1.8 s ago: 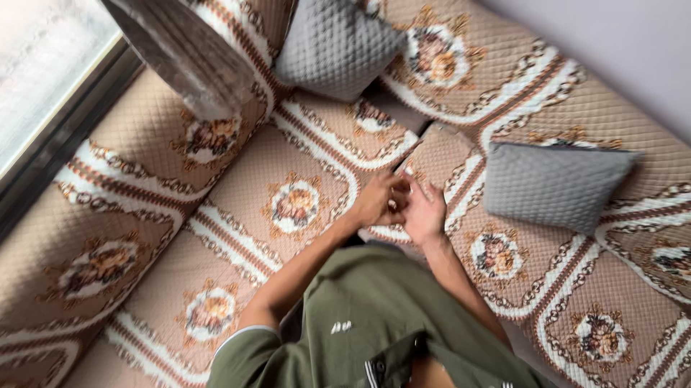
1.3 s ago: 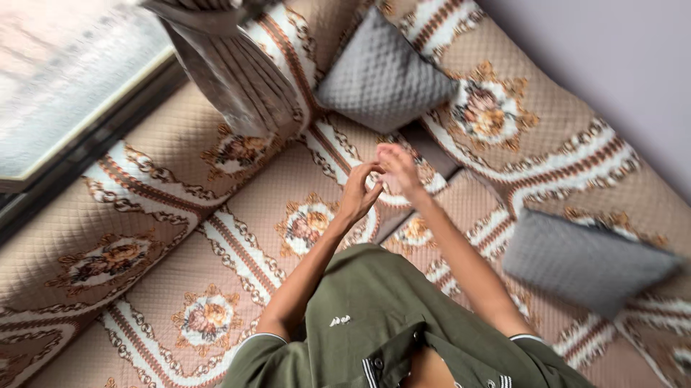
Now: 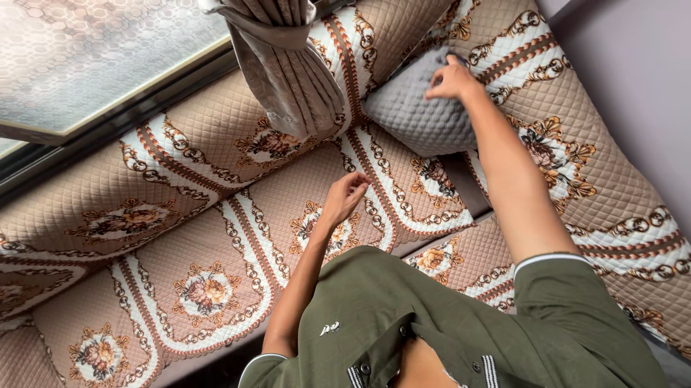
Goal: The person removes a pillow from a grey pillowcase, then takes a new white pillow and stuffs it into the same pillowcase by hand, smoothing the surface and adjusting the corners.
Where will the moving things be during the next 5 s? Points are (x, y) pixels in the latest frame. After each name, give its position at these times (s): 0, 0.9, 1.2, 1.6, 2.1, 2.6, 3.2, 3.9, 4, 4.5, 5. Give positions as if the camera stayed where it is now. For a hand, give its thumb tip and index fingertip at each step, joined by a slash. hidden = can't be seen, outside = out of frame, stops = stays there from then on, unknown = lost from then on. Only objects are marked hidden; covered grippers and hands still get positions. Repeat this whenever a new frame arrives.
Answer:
grey quilted pillowcase: (423, 105) (411, 181) (403, 207) (359, 271) (372, 259) (375, 288) (437, 386) outside outside outside outside
left hand: (366, 184)/(369, 182) (367, 226)/(370, 222) (368, 244)/(356, 222) (367, 280)/(371, 254) (364, 283)/(372, 265) (367, 312)/(371, 309) outside outside outside outside outside
right hand: (428, 100)/(432, 89) (370, 217)/(381, 217) (384, 225)/(397, 236) (372, 274)/(383, 278) (363, 301)/(383, 255) (378, 303)/(383, 294) outside outside outside outside outside

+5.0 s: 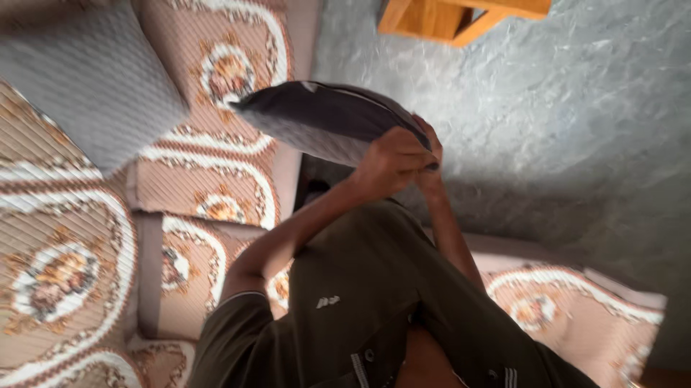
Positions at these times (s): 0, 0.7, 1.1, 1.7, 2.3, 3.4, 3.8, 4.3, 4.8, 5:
grey quilted pillowcase: (329, 122) (544, 120) (619, 94) (677, 81) outside outside outside outside outside outside
left hand: (423, 167)/(431, 161) (590, 177)/(605, 171) (679, 121)/(686, 116) outside outside outside outside outside outside outside
right hand: (411, 137)/(415, 110) (534, 167)/(570, 168) (574, 137)/(596, 147) (679, 92)/(689, 124) outside outside outside outside outside outside

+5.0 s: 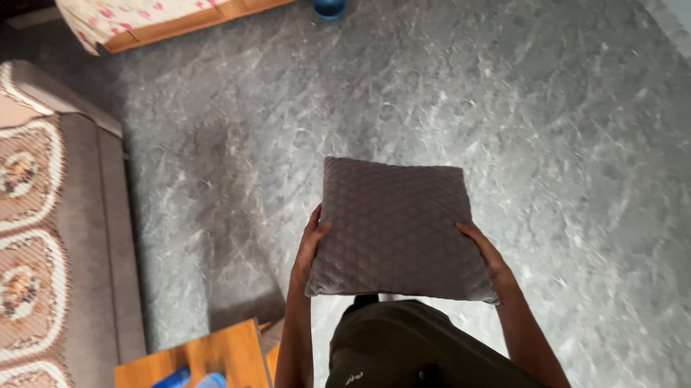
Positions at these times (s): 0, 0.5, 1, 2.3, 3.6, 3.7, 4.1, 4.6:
grey quilted pillowcase: (397, 230) (331, 167) (298, 108) outside outside outside outside outside
left hand: (330, 224)/(323, 205) (270, 178)/(260, 165) (241, 117)/(228, 126) outside outside outside outside outside
right hand: (462, 224)/(447, 222) (375, 146)/(383, 142) (336, 64)/(334, 78) outside outside outside outside outside

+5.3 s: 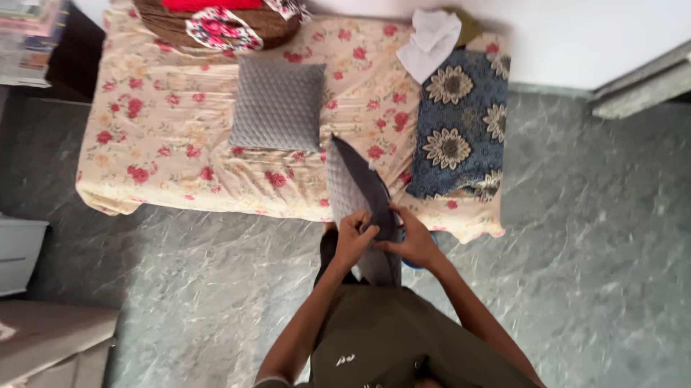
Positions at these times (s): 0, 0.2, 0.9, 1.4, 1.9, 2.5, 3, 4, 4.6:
grey quilted pillowcase: (364, 205) (362, 171) (362, 128) (372, 116) (382, 108) (377, 115) (375, 144) (384, 164) (371, 175)
left hand: (375, 228)/(359, 233) (373, 194)/(357, 196) (374, 155)/(363, 156) (386, 148)/(372, 149) (382, 124)/(368, 127) (380, 129)/(368, 131) (366, 129)/(352, 150) (336, 157)/(339, 173) (322, 189)/(320, 196)
right hand: (377, 246)/(390, 205) (371, 219)/(396, 172) (374, 160)/(382, 145) (388, 158)/(400, 152) (392, 135)/(406, 130) (395, 145)/(398, 138) (403, 179)/(403, 177) (383, 183)/(376, 155) (340, 178)/(337, 175)

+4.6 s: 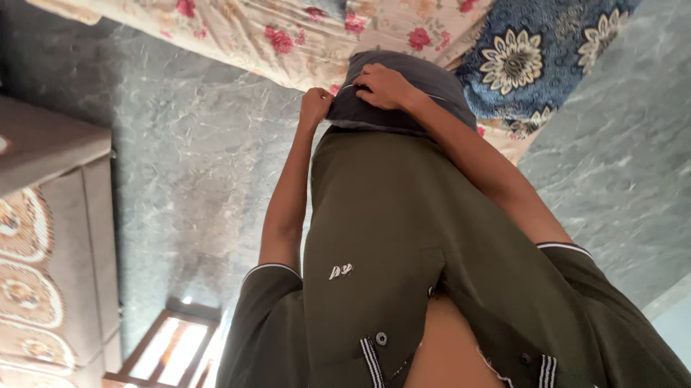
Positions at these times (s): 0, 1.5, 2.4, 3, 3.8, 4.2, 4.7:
grey quilted pillowcase: (399, 95) (411, 104) (415, 106) (420, 105) (422, 99) (420, 92) (418, 85)
white pillow insert: hidden hidden hidden (427, 111) (425, 103) (423, 89) (425, 84)
left hand: (335, 92)/(331, 96) (355, 98)/(350, 85) (379, 104)/(378, 92) (405, 125)/(405, 111) (397, 129)/(408, 112) (400, 110)/(412, 91) (392, 109)/(412, 88)
right hand: (360, 94)/(356, 85) (359, 87)/(360, 85) (408, 91)/(410, 93) (460, 115)/(464, 116) (456, 117)/(466, 79) (418, 109)/(428, 92) (451, 78)/(464, 58)

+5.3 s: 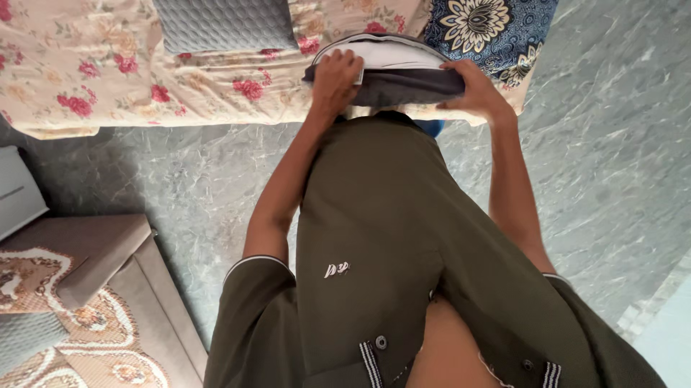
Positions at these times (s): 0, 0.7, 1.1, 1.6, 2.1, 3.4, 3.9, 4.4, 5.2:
grey quilted pillowcase: (389, 80) (389, 76) (387, 75) (386, 68) (382, 69) (381, 77) (388, 91) (360, 38) (374, 43)
white pillow insert: (391, 55) (387, 51) (389, 47) (391, 33) (388, 32) (387, 42) (390, 60) (415, 12) (456, 27)
left hand: (359, 84)/(359, 67) (332, 95)/(336, 66) (335, 83)/(329, 63) (326, 81)/(322, 60) (321, 85)/(327, 68) (339, 93)/(332, 75) (326, 73)/(324, 73) (270, 3)/outside outside
right hand: (440, 109)/(444, 70) (440, 79)/(454, 56) (449, 65)/(457, 62) (439, 70)/(445, 56) (421, 87)/(440, 47) (372, 66)/(372, 30) (374, 74)/(377, 54) (409, 49)/(414, 17) (453, 73)/(468, 38)

